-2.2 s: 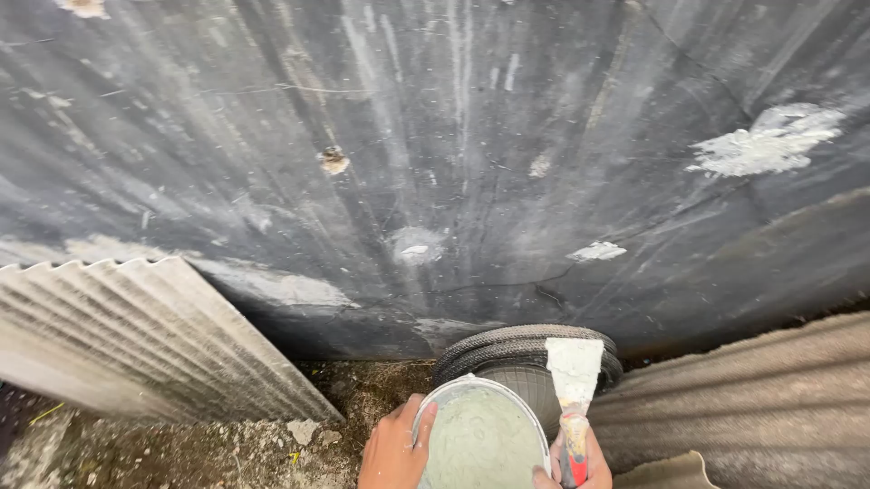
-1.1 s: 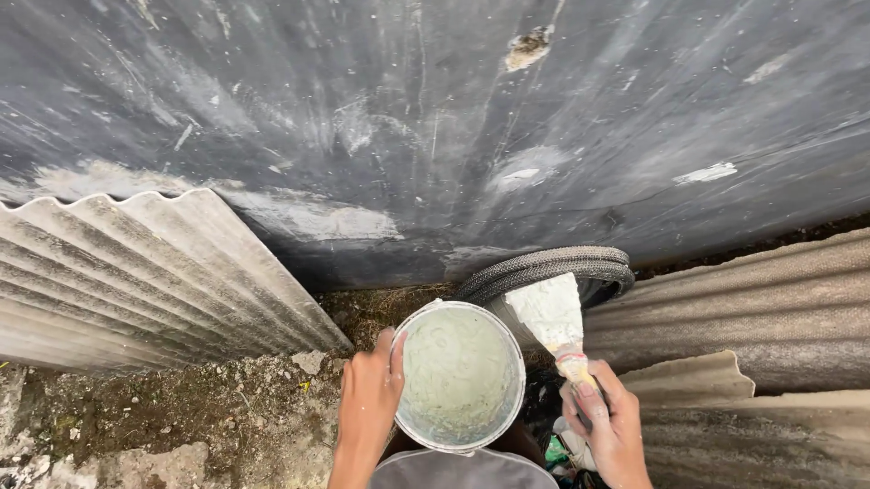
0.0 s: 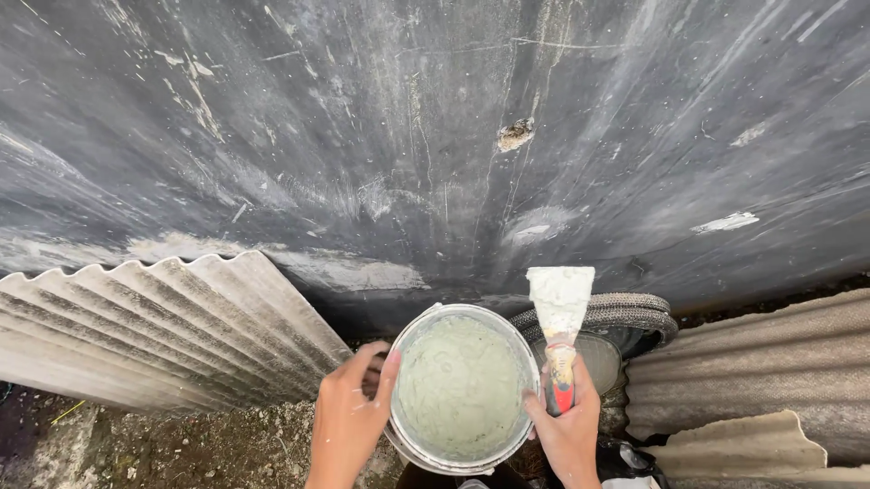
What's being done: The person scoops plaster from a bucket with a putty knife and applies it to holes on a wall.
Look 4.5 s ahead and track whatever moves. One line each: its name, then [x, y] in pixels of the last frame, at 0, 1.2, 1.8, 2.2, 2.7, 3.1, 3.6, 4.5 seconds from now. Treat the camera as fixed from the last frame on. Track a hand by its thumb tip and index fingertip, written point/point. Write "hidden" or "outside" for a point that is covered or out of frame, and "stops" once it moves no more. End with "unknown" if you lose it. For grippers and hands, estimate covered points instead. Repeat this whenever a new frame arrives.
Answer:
white plaster bucket: [462, 388] [412, 373] [368, 334] [380, 306] [398, 330] [391, 347] [386, 365] [381, 383]
putty knife with red handle: [560, 333] [524, 340] [532, 290] [546, 214] [519, 159] [518, 168] [533, 147] [539, 208]
left hand: [396, 356]/[388, 355] [390, 443]/[387, 434] [405, 411]/[379, 383] [430, 357]/[403, 328] [452, 365]/[415, 334] [446, 378]/[411, 344] [443, 393]/[409, 357] [441, 404]/[399, 377]
right hand: [523, 392]/[547, 348] [468, 387]/[498, 361] [515, 324]/[520, 303] [524, 240]/[531, 237] [501, 195]/[517, 185] [496, 201]/[516, 196] [506, 185]/[522, 184] [531, 240]/[518, 235]

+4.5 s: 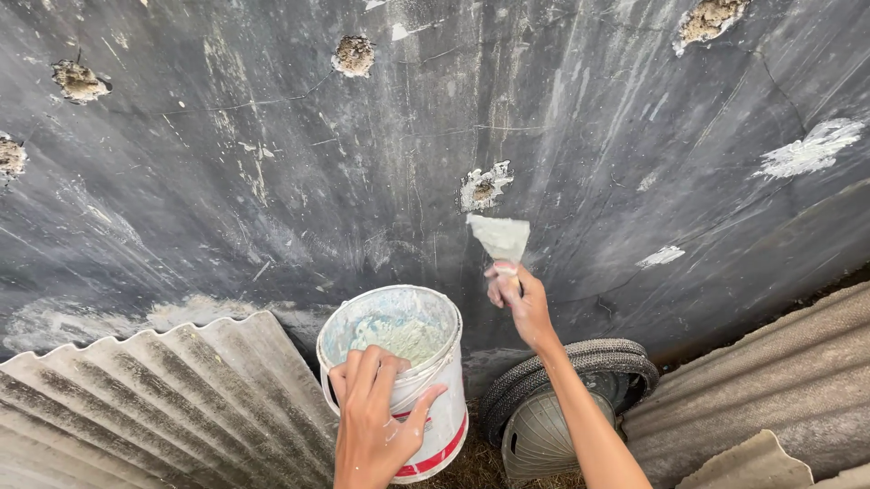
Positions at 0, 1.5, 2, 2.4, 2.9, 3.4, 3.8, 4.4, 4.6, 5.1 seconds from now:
white plaster bucket: [396, 376] [429, 375] [444, 369] [445, 367] [414, 354] [398, 354] [398, 345] [408, 340] stops
putty knife with red handle: [503, 251] [524, 247] [501, 227] [498, 236] [503, 244] [506, 251] [507, 249] [499, 262] [499, 243] [501, 240]
left hand: [442, 391]/[409, 370] [475, 398]/[442, 378] [489, 389]/[455, 376] [491, 387]/[457, 374] [456, 384]/[424, 365] [432, 396]/[406, 374] [434, 389]/[407, 369] [444, 381]/[416, 356] stops
right hand: [500, 275]/[490, 275] [529, 267]/[523, 285] [507, 245]/[495, 254] [505, 257]/[495, 268] [505, 265]/[498, 284] [506, 273]/[496, 294] [508, 273]/[499, 295] [500, 288]/[493, 309] [499, 268]/[485, 290] [503, 266]/[489, 286]

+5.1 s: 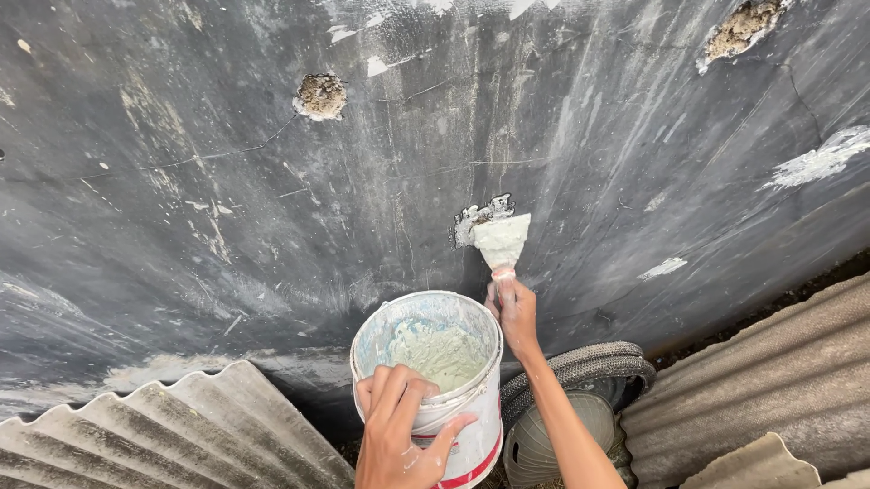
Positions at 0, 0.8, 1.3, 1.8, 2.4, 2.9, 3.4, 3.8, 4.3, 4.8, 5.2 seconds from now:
white plaster bucket: [428, 379] [406, 385] [403, 379] [404, 380] [409, 386] [403, 382] [406, 384] [409, 391] [405, 398] stops
putty knife with red handle: [502, 250] [495, 245] [492, 243] [493, 252] [489, 254] [492, 248] [495, 251] [499, 280] [497, 239] [498, 264] [490, 256]
left hand: [472, 423]/[439, 400] [449, 429]/[416, 412] [448, 427]/[414, 408] [448, 428]/[414, 411] [451, 437]/[417, 417] [445, 430]/[412, 413] [448, 433]/[414, 417] [449, 443]/[415, 424] [447, 448]/[413, 431] [449, 455]/[413, 436] [446, 461]/[409, 442]
right hand: [506, 278]/[492, 299] [485, 275]/[497, 262] [479, 269]/[498, 269] [481, 281]/[498, 284] [482, 285]/[500, 278] [483, 276]/[500, 271] [490, 283]/[507, 283] [491, 314]/[508, 307] [492, 277]/[506, 276] [491, 300]/[507, 290] [485, 290]/[501, 293]

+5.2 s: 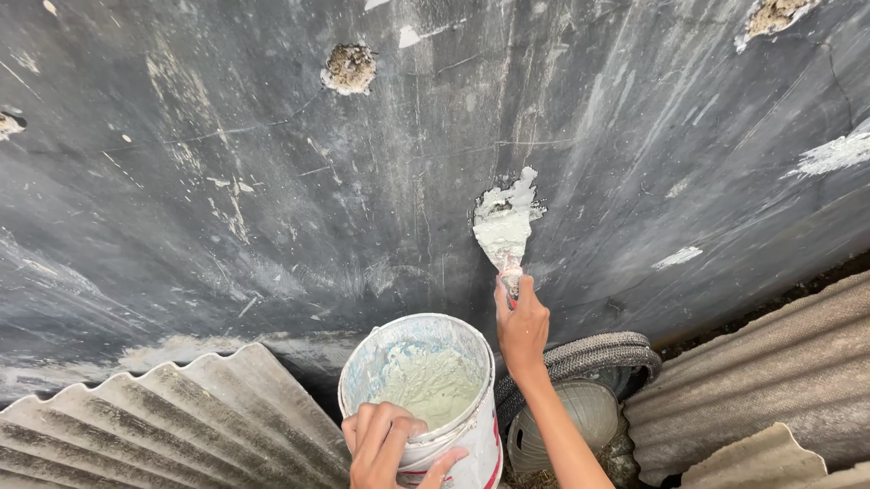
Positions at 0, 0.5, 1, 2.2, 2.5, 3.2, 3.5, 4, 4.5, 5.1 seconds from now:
white plaster bucket: [420, 395] [416, 399] [403, 394] [447, 457] [468, 471] [473, 485] [469, 468] [467, 470] [483, 471] [480, 468]
putty knife with red handle: [506, 249] [508, 236] [521, 255] [532, 413] [515, 438] [506, 460] [489, 439] [496, 448] [467, 454] [463, 463]
left hand: [462, 454]/[425, 434] [458, 458]/[422, 438] [445, 461]/[410, 451] outside outside outside outside [414, 450]/[407, 455] [420, 465]/[413, 451] [421, 464]/[418, 464]
right hand: [499, 283]/[515, 286] [500, 271]/[515, 263] [517, 291]/[532, 293] [555, 446]/[557, 447] [551, 461]/[542, 421] [529, 482]/[551, 456] [524, 467]/[535, 458] [517, 472]/[530, 450] [478, 472]/[494, 475] [471, 476]/[490, 482]

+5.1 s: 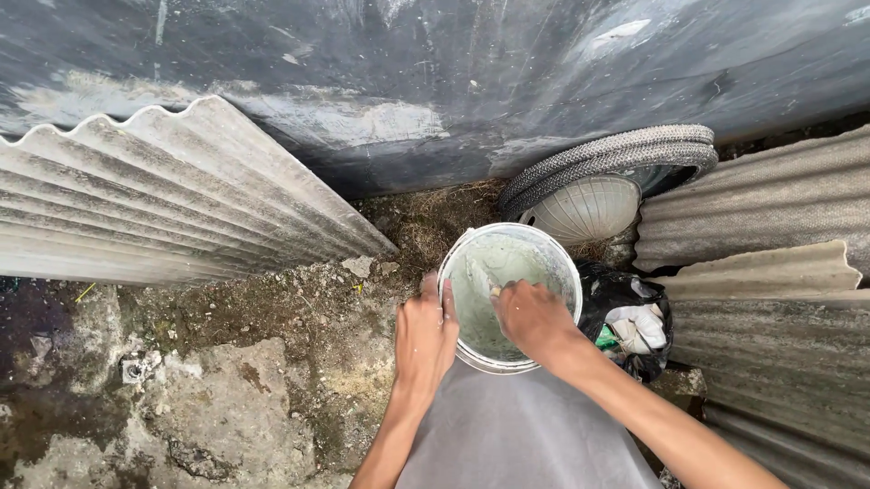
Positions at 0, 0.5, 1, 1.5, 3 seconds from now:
white plaster bucket: [508, 297] [508, 300] [500, 288] [469, 272] [412, 224]
putty knife with red handle: [487, 285] [471, 308] [477, 285] [541, 237] outside
left hand: [442, 287]/[438, 285] [441, 293]/[442, 289] [427, 273]/[422, 278] [393, 245]/[385, 248] [326, 239]/[311, 224]
right hand: [494, 299]/[512, 305] [474, 314]/[495, 320] [488, 305]/[515, 312] [577, 280]/[582, 288] [574, 56]/[617, 19]

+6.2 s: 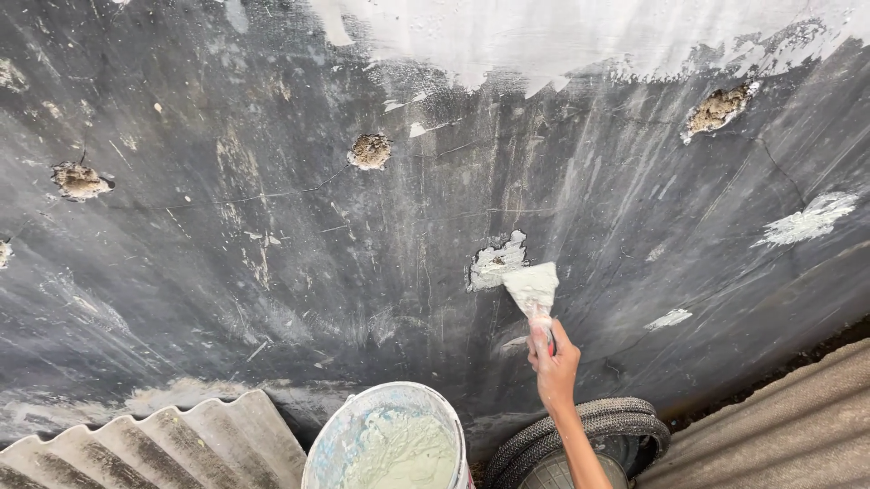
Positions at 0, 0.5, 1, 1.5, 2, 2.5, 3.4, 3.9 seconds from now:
white plaster bucket: hidden hidden [422, 441] [448, 438] [443, 447] [446, 446] [487, 441] [475, 441]
putty knife with red handle: [534, 300] [511, 290] [519, 309] [507, 297] [514, 281] [530, 287] [511, 287] [516, 278]
right hand: [533, 327]/[527, 329] [512, 314]/[509, 315] [518, 335]/[513, 338] [511, 325]/[507, 330] [516, 305]/[513, 308] [529, 315]/[522, 316] [513, 310]/[509, 318] [519, 303]/[517, 310]

